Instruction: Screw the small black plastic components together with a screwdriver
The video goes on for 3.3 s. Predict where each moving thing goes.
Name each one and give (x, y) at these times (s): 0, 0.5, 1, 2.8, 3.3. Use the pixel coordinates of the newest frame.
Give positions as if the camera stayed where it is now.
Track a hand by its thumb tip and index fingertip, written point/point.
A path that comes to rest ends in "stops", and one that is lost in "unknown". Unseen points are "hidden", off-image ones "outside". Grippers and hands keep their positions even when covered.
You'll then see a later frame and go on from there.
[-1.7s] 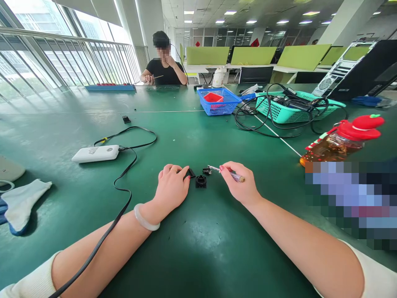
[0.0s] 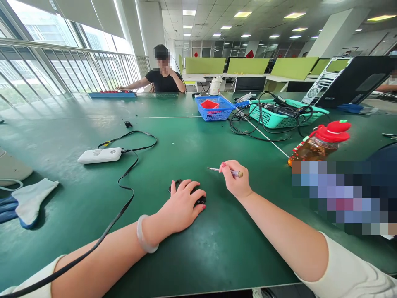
black plug insert with metal prongs: (202, 199) (124, 211) (76, 193) hidden hidden
square black plastic housing: (193, 190) (147, 198) (89, 209) stops
flat black plastic cover: (176, 186) hidden hidden (75, 203) (78, 206)
left hand: (203, 204)/(205, 199) (123, 214)/(127, 208) (83, 190)/(88, 180) (89, 196)/(76, 214) (78, 191)/(74, 193)
right hand: (223, 163)/(221, 175) (217, 166)/(218, 178) stops

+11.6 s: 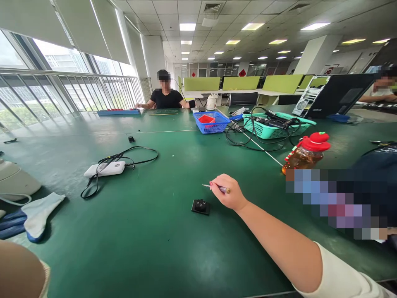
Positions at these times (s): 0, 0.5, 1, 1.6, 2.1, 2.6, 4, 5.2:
clear-handled screwdriver: (216, 188) (217, 186) (210, 183) (211, 215) (211, 214) (212, 212) (213, 210) (214, 201)
black plug insert with metal prongs: (200, 204) (200, 204) (199, 196) (198, 194) (198, 193) (198, 193) hidden (198, 183)
square black plastic housing: (201, 208) (201, 208) (198, 199) (200, 197) (200, 196) (199, 196) hidden (200, 195)
flat black plastic cover: (195, 207) (195, 207) (192, 202) (190, 197) (190, 196) (190, 197) hidden (192, 196)
right hand: (212, 182)/(213, 191) (211, 181)/(212, 190) (208, 186)/(205, 185) (201, 216)/(208, 219) (200, 214)/(207, 218) (202, 212)/(208, 215) (203, 211)/(207, 213) (205, 199)/(210, 204)

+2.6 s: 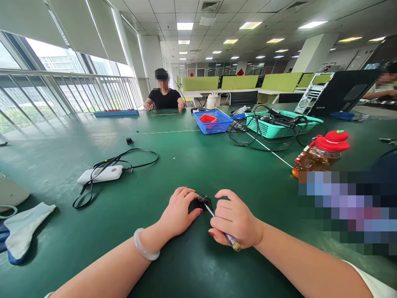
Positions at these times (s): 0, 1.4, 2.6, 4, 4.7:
clear-handled screwdriver: (222, 226) (223, 224) (224, 212) (228, 193) (216, 218)
black plug insert with metal prongs: (203, 200) hidden (207, 190) stops
right hand: (211, 226)/(217, 229) (212, 225)/(216, 227) (214, 211)/(218, 215) (223, 187)/(224, 197) (213, 216)/(210, 221)

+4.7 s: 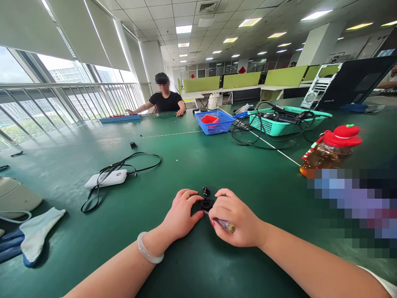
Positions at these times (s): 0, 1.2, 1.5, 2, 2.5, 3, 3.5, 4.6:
clear-handled screwdriver: (219, 221) (223, 204) (223, 201) (232, 188) (223, 190) (223, 191) (220, 196) (226, 195)
black plug insert with metal prongs: (206, 191) (206, 191) (206, 191) (206, 191) (206, 191) (206, 191) (206, 191) (178, 228)
square black plastic housing: (207, 204) (207, 205) (206, 205) (107, 215) stops
flat black plastic cover: (197, 207) (197, 207) (196, 206) (194, 192) hidden hidden hidden hidden
left hand: (202, 211)/(204, 200) (203, 212)/(205, 201) (203, 209)/(204, 199) (189, 196)/(194, 184) (194, 202)/(193, 195) (202, 210)/(204, 204) (196, 203)/(194, 195) (180, 216)/(186, 212)
right hand: (216, 219)/(213, 224) (220, 200)/(220, 208) (219, 198)/(218, 205) (230, 186)/(228, 188) (221, 190)/(218, 192) (221, 190)/(218, 194) (219, 196)/(216, 200) (223, 193)/(222, 198)

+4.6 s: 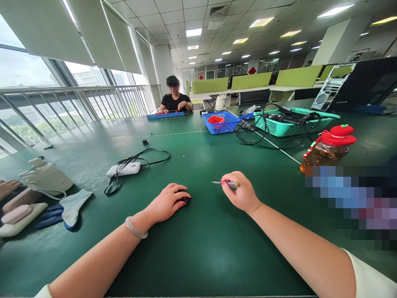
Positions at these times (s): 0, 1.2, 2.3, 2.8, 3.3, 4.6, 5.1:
black plug insert with metal prongs: (185, 199) (114, 189) (119, 191) (118, 192) hidden hidden hidden
left hand: (185, 201)/(191, 198) (118, 192)/(118, 186) (120, 191)/(123, 184) (118, 194)/(123, 187) (121, 196)/(128, 189) (120, 195)/(125, 187) (125, 199)/(129, 194)

